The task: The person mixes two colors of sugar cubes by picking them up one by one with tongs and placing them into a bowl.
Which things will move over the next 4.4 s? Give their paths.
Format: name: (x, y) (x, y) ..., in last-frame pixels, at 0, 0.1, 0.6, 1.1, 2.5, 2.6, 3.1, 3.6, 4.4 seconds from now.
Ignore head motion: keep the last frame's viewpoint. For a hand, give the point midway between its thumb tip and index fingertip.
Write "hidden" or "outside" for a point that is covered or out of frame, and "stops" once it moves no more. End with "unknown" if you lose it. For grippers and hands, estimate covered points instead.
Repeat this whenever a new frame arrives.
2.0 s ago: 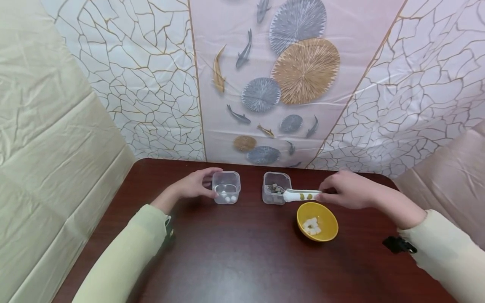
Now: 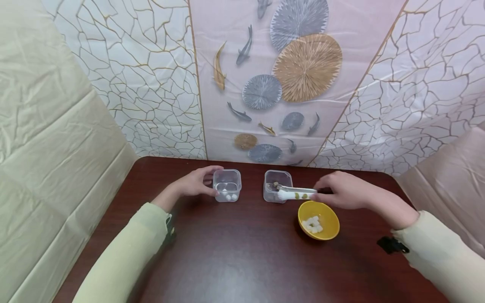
small white tongs with leaf pattern: (297, 194) (288, 190) (252, 180) (238, 176) (230, 184) (229, 185) (229, 184) (235, 177) (279, 181)
white sugar cube: (224, 192) (224, 192) (224, 192) (224, 192) hidden hidden (224, 190) (226, 182) (266, 185)
right hand: (315, 199) (307, 195) (272, 181) (257, 174) (243, 178) (242, 178) (243, 176) (255, 175) (303, 183)

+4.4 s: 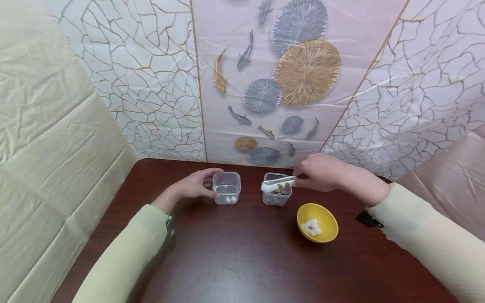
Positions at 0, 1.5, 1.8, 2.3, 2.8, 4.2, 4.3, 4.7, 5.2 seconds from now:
small white tongs with leaf pattern: (279, 183) (314, 199) (292, 186) (253, 177) (239, 179) (229, 181) (229, 181) (229, 187) (231, 182)
white sugar cube: (265, 187) (304, 221) (304, 221) (304, 221) (304, 221) hidden hidden hidden hidden
white sugar cube: (228, 199) (228, 199) (228, 199) (228, 199) (228, 199) (228, 199) (228, 199) (224, 196) (225, 188)
right hand: (302, 185) (334, 203) (313, 189) (275, 175) (257, 177) (244, 176) (244, 176) (242, 180) (247, 177)

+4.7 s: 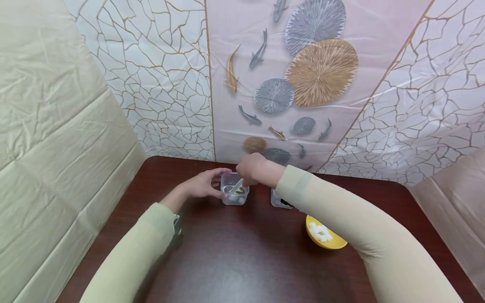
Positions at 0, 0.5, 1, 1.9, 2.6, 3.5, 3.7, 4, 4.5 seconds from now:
small white tongs with leaf pattern: (237, 188) (240, 183) (263, 180) (328, 203) (336, 212) (264, 178) (253, 177) (245, 180) (243, 187)
white sugar cube: (232, 197) (234, 189) (254, 187) (313, 208) (323, 226) hidden hidden hidden hidden
right hand: (251, 181) (256, 178) (283, 178) (348, 205) (353, 213) (285, 177) (274, 176) (263, 175) (257, 178)

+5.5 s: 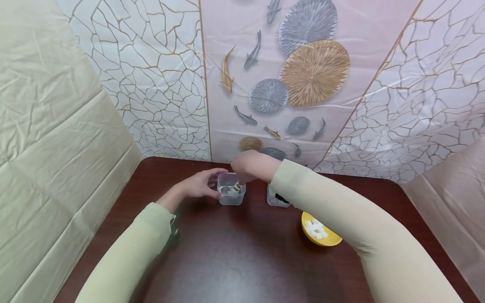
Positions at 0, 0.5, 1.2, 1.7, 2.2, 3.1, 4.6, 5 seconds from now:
small white tongs with leaf pattern: (236, 188) (248, 180) (292, 188) (327, 209) (332, 217) (312, 186) (289, 183) (288, 184)
white sugar cube: (232, 193) (238, 184) (278, 191) (311, 210) (316, 221) hidden hidden hidden
left hand: (230, 183) (230, 183) (230, 184) (230, 184) (229, 182) (272, 180) (280, 185) (281, 185)
right hand: (248, 180) (268, 178) (313, 192) (344, 213) (348, 220) (329, 191) (305, 183) (304, 183)

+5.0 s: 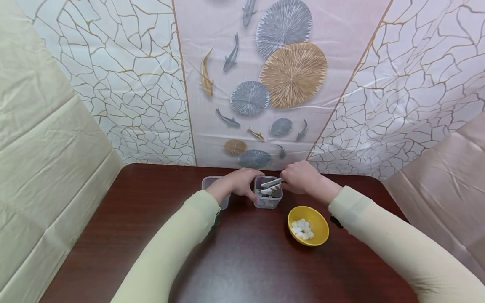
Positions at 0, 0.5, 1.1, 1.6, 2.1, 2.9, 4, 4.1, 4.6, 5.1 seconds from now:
small white tongs with leaf pattern: (273, 185) (272, 187) (272, 184) (294, 188) (318, 209) (320, 219) (276, 186) (275, 186) (267, 186) (272, 185)
brown sugar cube: hidden hidden (263, 187) (280, 189) (303, 209) (306, 221) (310, 237) stops
right hand: (289, 184) (287, 187) (289, 185) (311, 191) (334, 211) (337, 223) (296, 187) (293, 187) (284, 185) (287, 184)

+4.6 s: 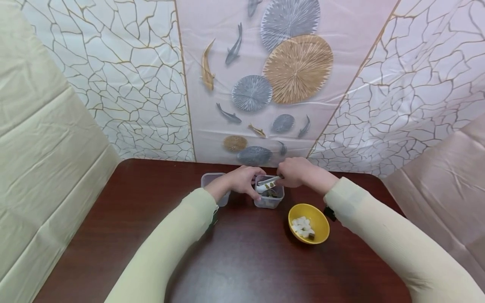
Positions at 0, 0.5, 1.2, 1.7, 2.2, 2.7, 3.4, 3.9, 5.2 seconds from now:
small white tongs with leaf pattern: (268, 183) (273, 183) (266, 185) (270, 185) (268, 186) (280, 180) (315, 207) (313, 210) (271, 191)
brown sugar cube: hidden hidden hidden hidden (263, 190) (270, 183) (300, 208) (297, 222) (297, 222)
right hand: (285, 183) (289, 182) (283, 181) (286, 182) (284, 181) (299, 182) (334, 212) (330, 214) (287, 189)

